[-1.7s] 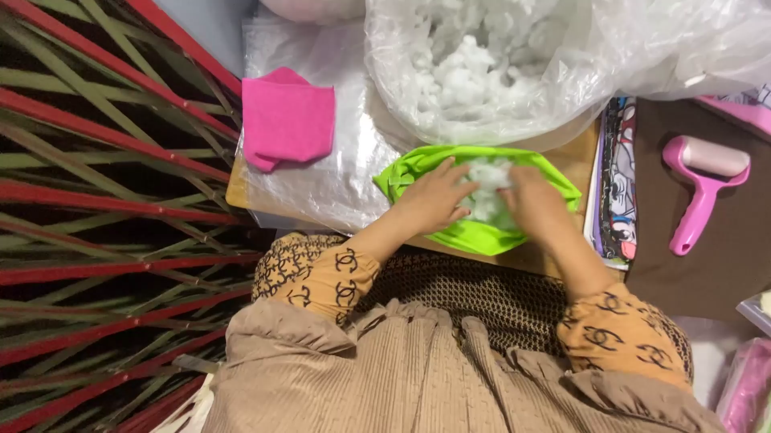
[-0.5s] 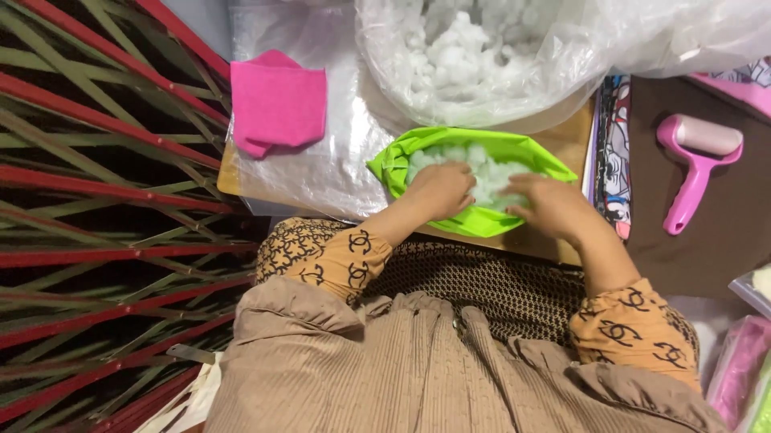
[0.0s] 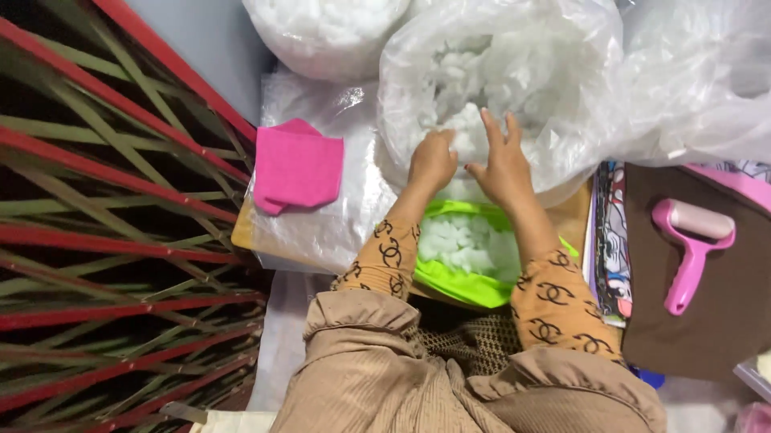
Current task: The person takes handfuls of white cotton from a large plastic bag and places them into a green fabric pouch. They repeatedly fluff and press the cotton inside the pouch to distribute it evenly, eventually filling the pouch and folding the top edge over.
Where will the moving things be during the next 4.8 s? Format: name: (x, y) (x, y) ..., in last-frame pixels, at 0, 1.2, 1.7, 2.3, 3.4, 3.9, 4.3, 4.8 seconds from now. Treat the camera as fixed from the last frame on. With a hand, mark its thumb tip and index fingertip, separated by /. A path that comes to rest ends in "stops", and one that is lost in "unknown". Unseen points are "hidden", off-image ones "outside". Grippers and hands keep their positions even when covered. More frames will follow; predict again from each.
handful of white cotton: (467, 132) (492, 204) (515, 230) (476, 227) (483, 214) (479, 229) (455, 210) (471, 235)
left hand: (454, 151)/(452, 132) (501, 179)/(498, 176) (514, 255)/(520, 231) (473, 239)/(484, 197) (479, 208)/(481, 193) (473, 233)/(481, 222) (447, 220)/(457, 216) (477, 252)/(482, 235)
right hand: (470, 169)/(485, 111) (533, 223)/(521, 215) (532, 228)/(531, 220) (516, 238)/(519, 209) (539, 226)/(539, 214) (501, 243)/(501, 227) (548, 228)/(552, 218) (483, 237)/(476, 223)

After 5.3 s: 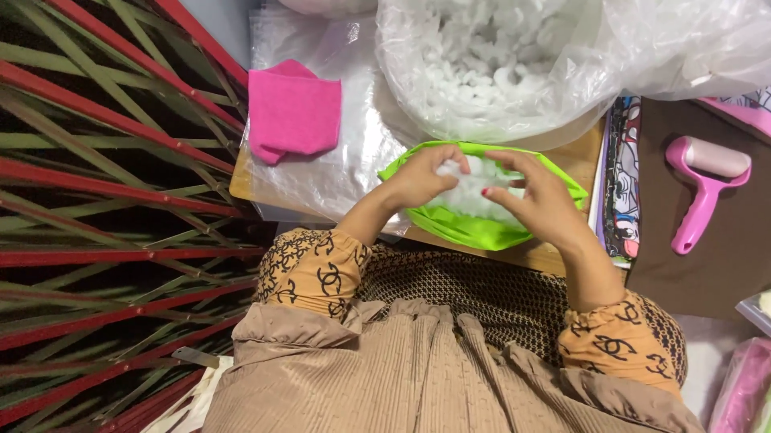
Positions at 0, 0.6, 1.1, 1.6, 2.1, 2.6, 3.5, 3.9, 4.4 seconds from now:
handful of white cotton: (464, 178) (443, 158) (472, 161) (455, 143) (480, 162) (474, 185) (484, 192) hidden hidden
left hand: (454, 186)/(465, 175) (434, 175)/(450, 139) (475, 173)/(474, 151) (446, 154)/(449, 132) (465, 173)/(475, 160) (480, 216)/(476, 188) (456, 204)/(472, 185) (472, 82)/(477, 55) (466, 64)/(480, 38)
right hand: (486, 194)/(487, 152) (522, 185)/(520, 153) (490, 183)/(487, 168) (540, 181)/(539, 160) (502, 177)/(502, 166) (472, 223)/(469, 195) (503, 233)/(493, 201) (492, 96)/(490, 74) (496, 82)/(497, 57)

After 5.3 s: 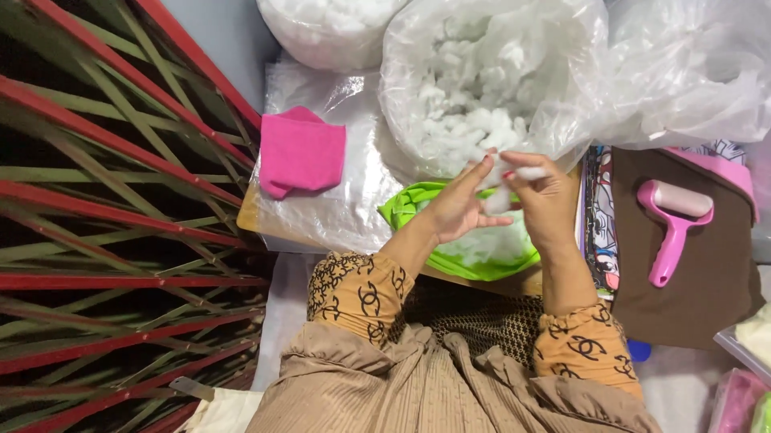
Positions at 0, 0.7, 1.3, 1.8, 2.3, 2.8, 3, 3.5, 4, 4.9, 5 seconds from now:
handful of white cotton: (501, 183) (509, 170) (495, 201) (473, 206) (485, 196) (471, 224) (472, 227) hidden hidden hidden hidden
handful of white cotton: hidden hidden hidden hidden hidden hidden (487, 129) (488, 129) (507, 121) (490, 130) (491, 130)
left hand: (490, 156)/(498, 155) (486, 173)/(494, 168) (463, 202)/(475, 191) (457, 212)/(472, 171) (460, 203)/(469, 181) (437, 226)/(447, 214) (462, 244)/(462, 219) (474, 152)/(476, 125) (470, 128)/(467, 117) (480, 145)/(470, 141) (485, 144)/(474, 142)
right hand: (505, 172)/(511, 152) (555, 164)/(546, 159) (519, 197)/(525, 187) (503, 220)/(499, 183) (517, 207)/(516, 188) (494, 246)/(478, 225) (479, 246)/(477, 216) (487, 159)/(497, 116) (524, 144)/(528, 131) (479, 191)/(472, 183) (504, 181)/(513, 164)

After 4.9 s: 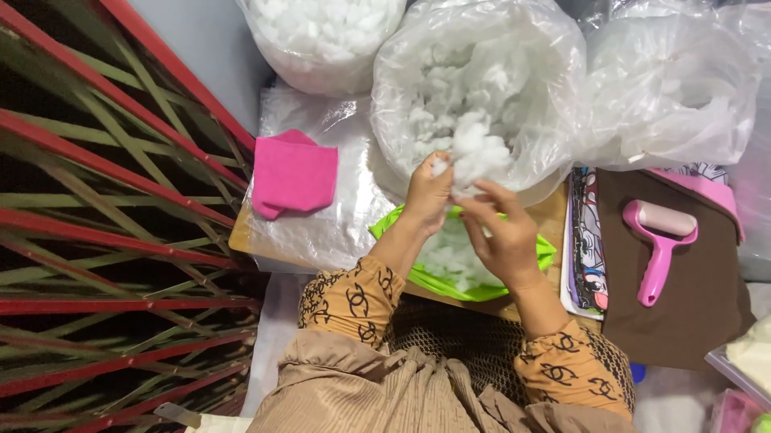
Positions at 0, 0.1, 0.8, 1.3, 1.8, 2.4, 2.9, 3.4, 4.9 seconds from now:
handful of white cotton: (475, 150) (476, 151) (466, 189) (472, 195) (461, 220) (464, 215) (433, 198) (464, 226) (471, 230)
left hand: (465, 165)/(457, 162) (470, 164)/(460, 163) (459, 161)/(475, 174) (467, 183)/(465, 177) (456, 224)/(457, 203) (461, 221)/(458, 200) (442, 209)/(434, 194) (461, 230)/(462, 208) (470, 247)/(480, 220)
right hand: (465, 210)/(457, 202) (488, 200)/(496, 184) (463, 221)/(474, 191) (487, 209)/(489, 187) (498, 227)/(494, 210) (522, 231)/(519, 214) (578, 220)/(591, 207) (494, 239)/(502, 187) (487, 229)/(484, 220)

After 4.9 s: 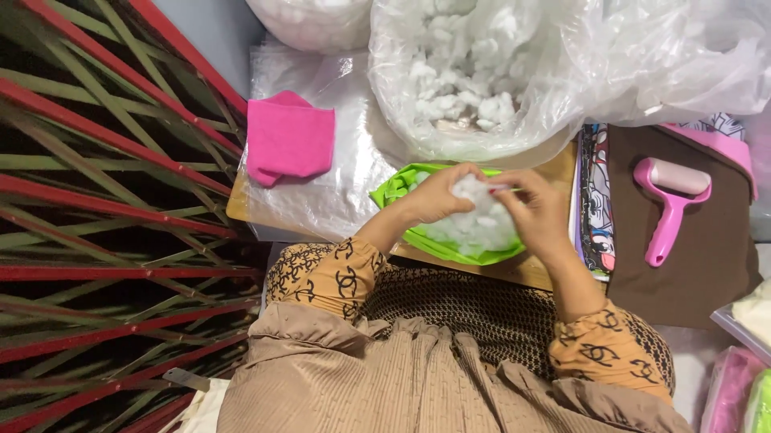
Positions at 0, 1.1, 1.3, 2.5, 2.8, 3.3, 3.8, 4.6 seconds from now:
handful of white cotton: (475, 192) (463, 174) (474, 182) (468, 185) (487, 180) (484, 176) (477, 208) (492, 206)
left hand: (474, 211)/(484, 182) (456, 195)/(465, 155) (461, 206)/(470, 160) (460, 162)/(467, 152) (478, 185)/(481, 162) (466, 182)/(470, 161) (442, 219)/(447, 202) (492, 226)/(488, 208)
right hand: (491, 191)/(489, 181) (508, 190)/(508, 179) (496, 192)/(499, 162) (483, 201)/(485, 171) (490, 187)/(492, 176) (511, 187)/(516, 179) (523, 214)/(507, 198) (533, 218)/(528, 200)

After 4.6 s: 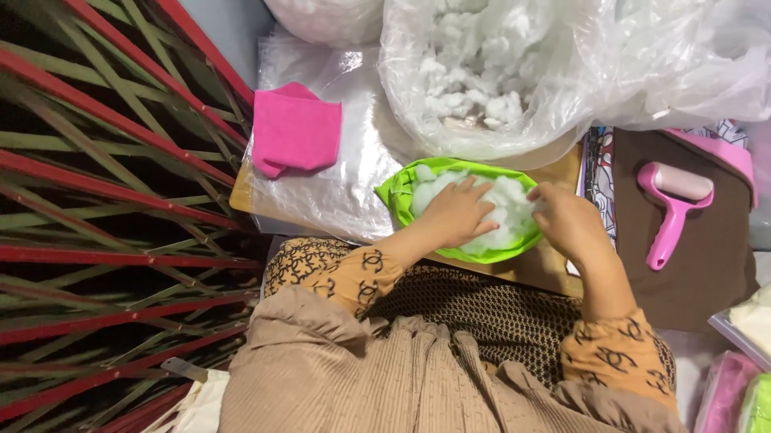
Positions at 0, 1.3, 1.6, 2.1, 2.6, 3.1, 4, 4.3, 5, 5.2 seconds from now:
handful of white cotton: hidden hidden hidden (510, 63) (508, 100) (496, 70) (493, 111) (516, 93) (481, 119) (493, 115)
left hand: (496, 224)/(492, 207) (475, 143)/(474, 105) (476, 58)/(481, 8) (475, 113)/(496, 65) (506, 138)/(470, 100) (485, 85)/(477, 78) (480, 116)/(489, 111) (496, 81)/(510, 89) (476, 100)/(473, 95) (486, 100)/(481, 91)
right hand: (536, 218)/(532, 199) (495, 166)/(492, 132) (494, 51)/outside (505, 117)/(485, 99) (514, 136)/(523, 125) (494, 124)/(489, 105) (474, 155)/(484, 109) (505, 126)/(511, 98) (506, 125)/(508, 110) (525, 113)/(537, 95)

